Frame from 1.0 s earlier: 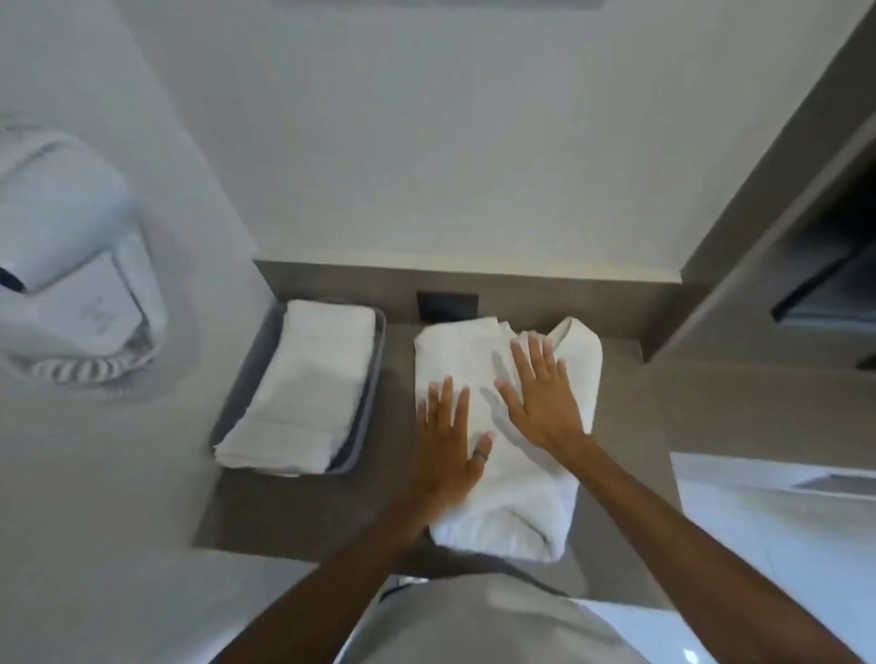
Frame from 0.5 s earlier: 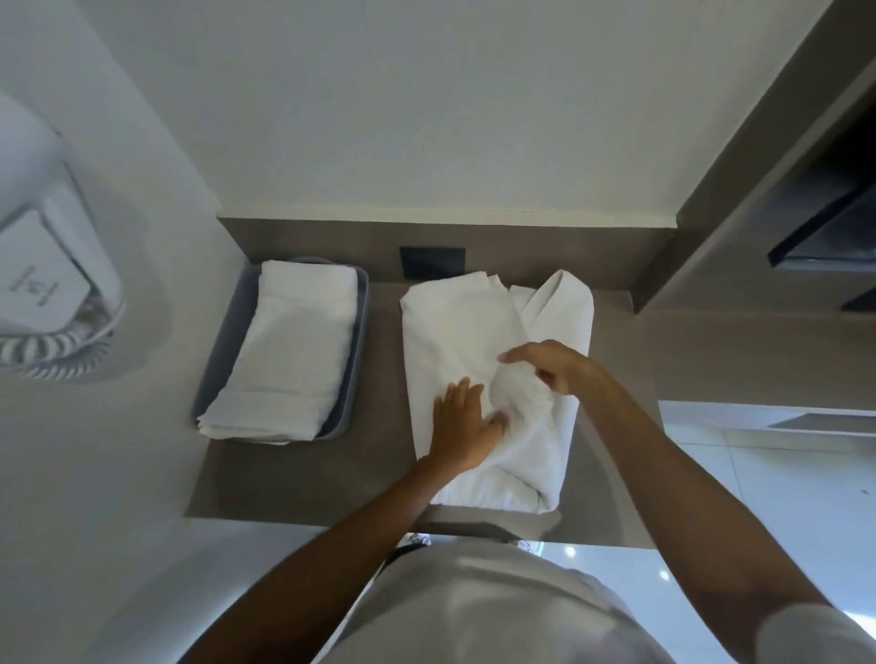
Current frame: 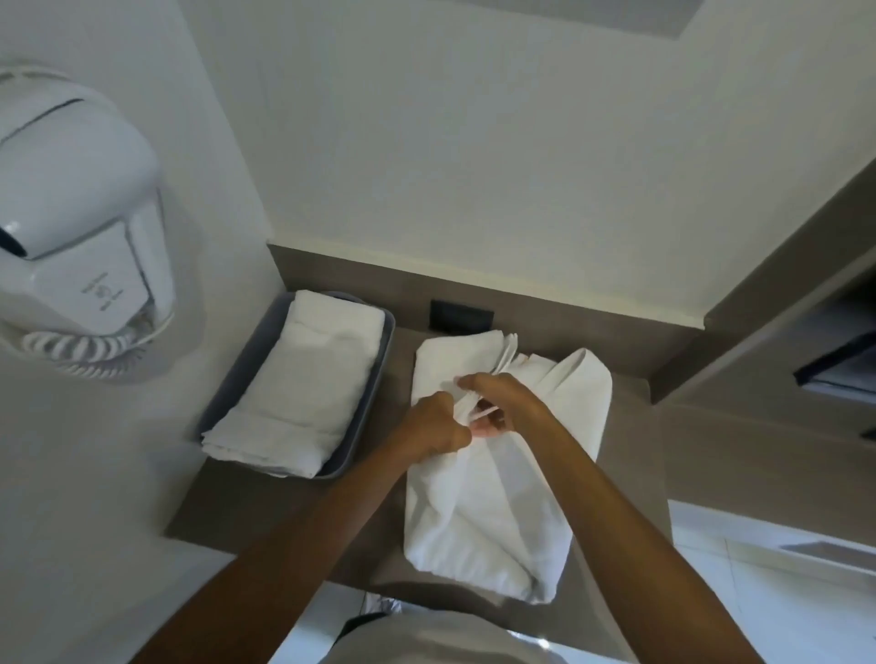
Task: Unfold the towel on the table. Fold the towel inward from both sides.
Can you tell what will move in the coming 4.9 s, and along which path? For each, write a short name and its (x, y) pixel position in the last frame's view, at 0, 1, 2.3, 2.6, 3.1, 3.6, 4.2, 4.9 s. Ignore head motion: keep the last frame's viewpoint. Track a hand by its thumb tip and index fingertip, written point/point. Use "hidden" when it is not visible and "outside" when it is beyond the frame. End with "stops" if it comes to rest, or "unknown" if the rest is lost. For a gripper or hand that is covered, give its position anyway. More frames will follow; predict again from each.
large white towel: (504, 465) (437, 434) (491, 466) (491, 461) (520, 472) (522, 468) (521, 471) (539, 475)
left hand: (466, 434)/(452, 416) (454, 464)/(464, 458) (401, 440)/(389, 400) (354, 393)/(309, 375) (406, 418)/(419, 406) (428, 538)/(433, 482) (410, 446)/(379, 402) (449, 436)/(448, 386)
right hand: (458, 390)/(465, 402) (486, 478)/(500, 449) (565, 478)/(593, 455) (418, 393)/(409, 403) (458, 393)/(406, 399) (440, 381)/(474, 377) (426, 413)/(449, 390) (475, 395)/(451, 397)

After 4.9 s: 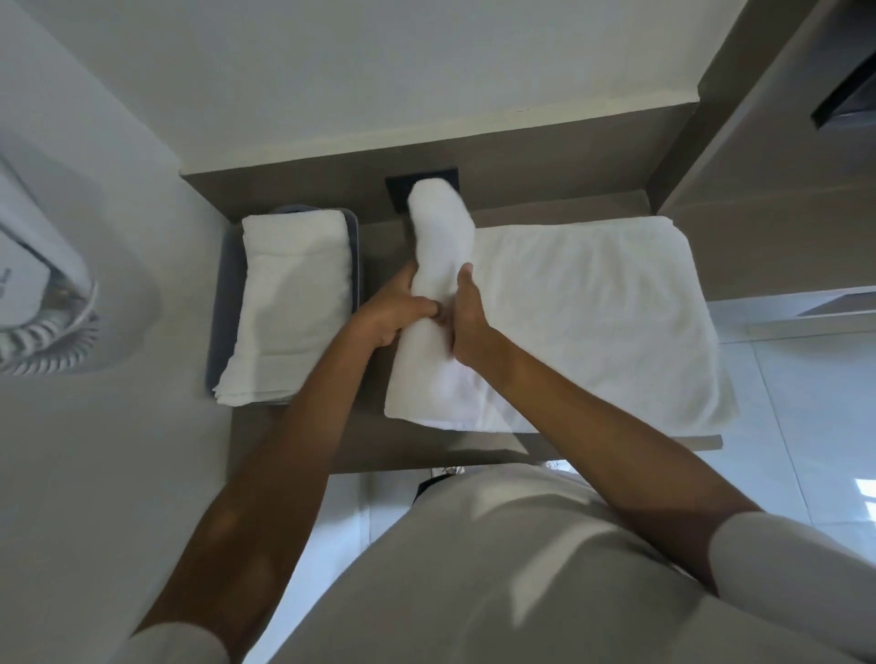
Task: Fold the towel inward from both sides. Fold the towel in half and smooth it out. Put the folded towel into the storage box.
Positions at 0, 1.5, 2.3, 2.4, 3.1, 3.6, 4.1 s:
large white towel: (547, 322) (570, 321) (541, 312) (554, 306) (600, 317) (601, 303) (457, 330)
left hand: (447, 314)/(432, 265) (543, 400)/(529, 339) (512, 285)/(493, 251) (546, 282)/(536, 257) (599, 349)/(580, 299) (595, 364)/(586, 343) (401, 368)/(425, 361)
right hand: (461, 264)/(439, 276) (517, 249)/(533, 215) (523, 258)/(507, 266) (596, 251)/(543, 265) (626, 291)/(644, 263) (624, 320)/(651, 300) (547, 252)/(494, 260)

